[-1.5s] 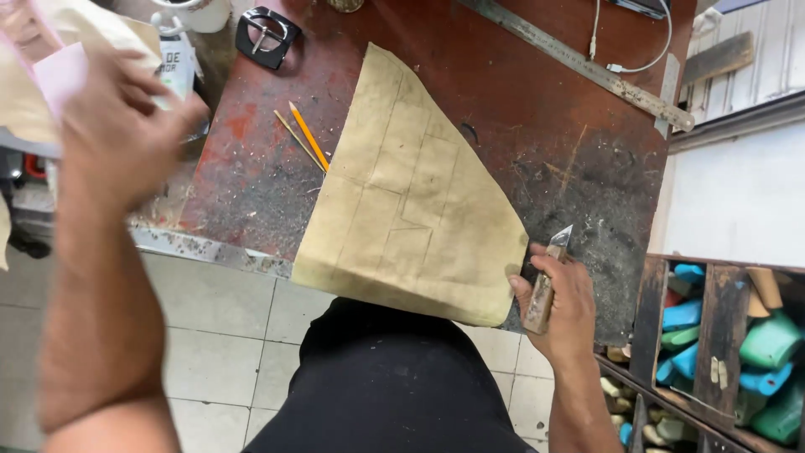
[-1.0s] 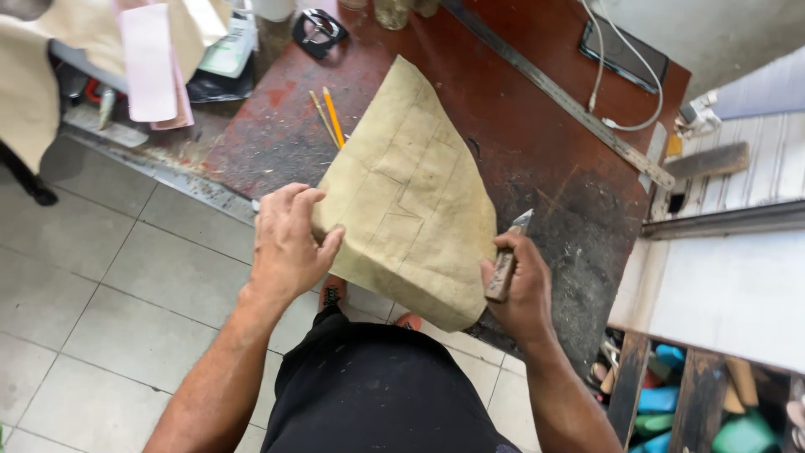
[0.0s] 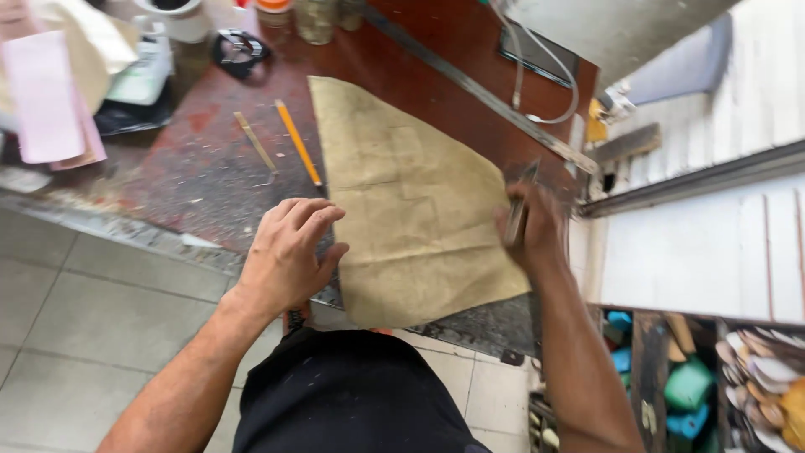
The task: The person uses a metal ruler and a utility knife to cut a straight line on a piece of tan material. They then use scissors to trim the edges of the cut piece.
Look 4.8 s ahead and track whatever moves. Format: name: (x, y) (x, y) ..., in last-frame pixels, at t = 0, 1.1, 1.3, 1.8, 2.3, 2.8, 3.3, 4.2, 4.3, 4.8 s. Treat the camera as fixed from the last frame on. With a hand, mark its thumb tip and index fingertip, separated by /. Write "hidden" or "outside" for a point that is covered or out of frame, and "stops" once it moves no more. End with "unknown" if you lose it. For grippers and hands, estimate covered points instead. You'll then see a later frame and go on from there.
tan sheet of material with pencil lines: (413, 211) (422, 194) (437, 189) (448, 191) (451, 180) (447, 179) (454, 178) stops
long metal ruler: (472, 88) (477, 154) (478, 182) (470, 228) (438, 271) (383, 308) (400, 305) (422, 336) (421, 331) (417, 315)
wooden-handled utility knife: (518, 211) (596, 277) (600, 340) (531, 391) (489, 443) outside outside outside (433, 448) (425, 438)
left hand: (345, 248)/(343, 214) (440, 242)/(418, 187) (414, 189)/(410, 154) (394, 219)/(378, 180) (374, 196)/(372, 163) (389, 203)/(380, 167) (403, 217)/(388, 168) (407, 220)/(392, 166) stops
right hand: (500, 212)/(512, 192) (565, 263)/(575, 263) (568, 322)/(575, 322) (501, 382)/(512, 379) (464, 426)/(474, 428) outside outside outside/(434, 440) (418, 445)/(426, 431) (406, 431)/(417, 417)

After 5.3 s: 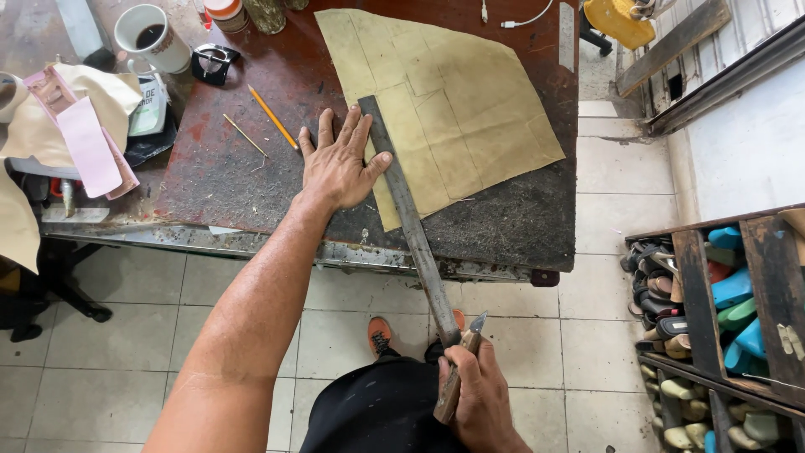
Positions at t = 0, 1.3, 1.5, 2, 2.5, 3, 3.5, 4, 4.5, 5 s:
wooden-handled utility knife: (459, 371) (453, 371) (454, 371) (451, 376) (457, 373) (441, 309) (432, 303) (433, 300) stops
right hand: (441, 364)/(446, 350) (436, 368)/(442, 353) (437, 368)/(442, 353) (435, 372)/(439, 356) (440, 370)/(444, 355) (420, 321)/(432, 297) (419, 309)/(421, 289) (417, 307)/(421, 284) stops

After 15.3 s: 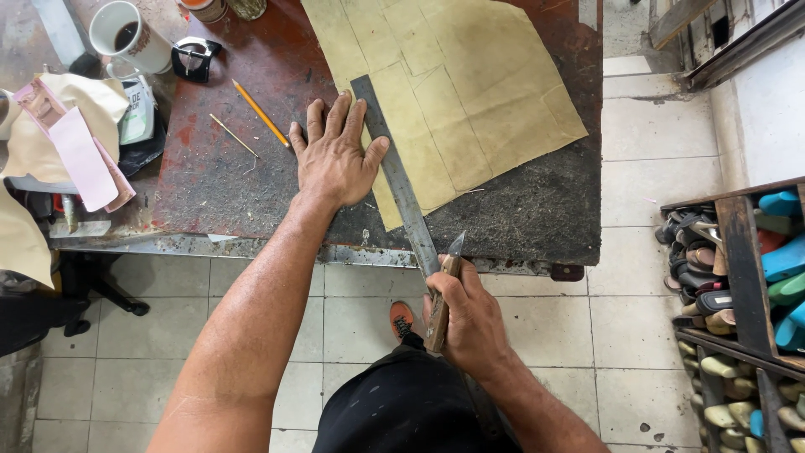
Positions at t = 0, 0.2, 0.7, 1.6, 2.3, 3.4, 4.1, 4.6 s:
left hand: (386, 138)/(362, 102) (386, 138)/(361, 102) (384, 139)/(360, 103) (385, 138)/(360, 102) (385, 139)/(361, 103) (388, 140)/(362, 101) (407, 179)/(365, 107) (404, 178)/(363, 105)

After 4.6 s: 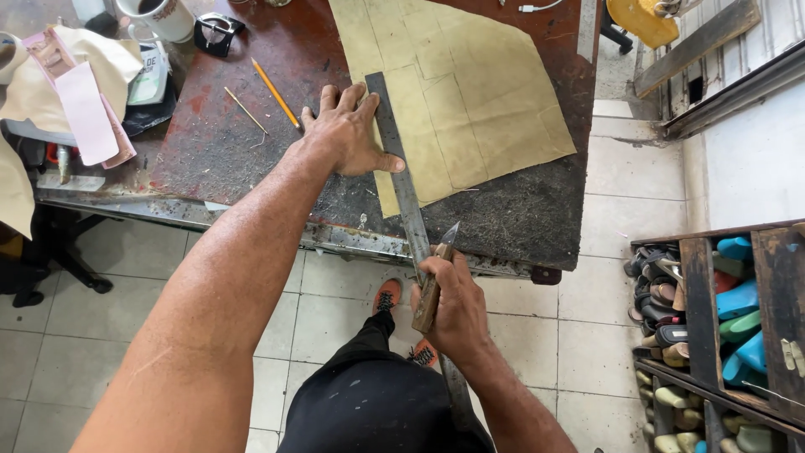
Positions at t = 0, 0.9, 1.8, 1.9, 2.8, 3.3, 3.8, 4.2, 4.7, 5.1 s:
wooden-handled utility knife: (433, 279) (475, 225) (419, 73) (419, 73) (410, 49) (408, 68) (429, 137) (449, 210) (464, 159) (426, 80)
right hand: (414, 287)/(422, 265) (445, 220)/(450, 210) (401, 73)/(400, 63) (401, 74)/(400, 64) (392, 62)/(392, 63) (392, 83)/(393, 81) (407, 147)/(408, 144) (426, 210)/(428, 208) (439, 163)/(437, 162) (405, 78)/(408, 68)

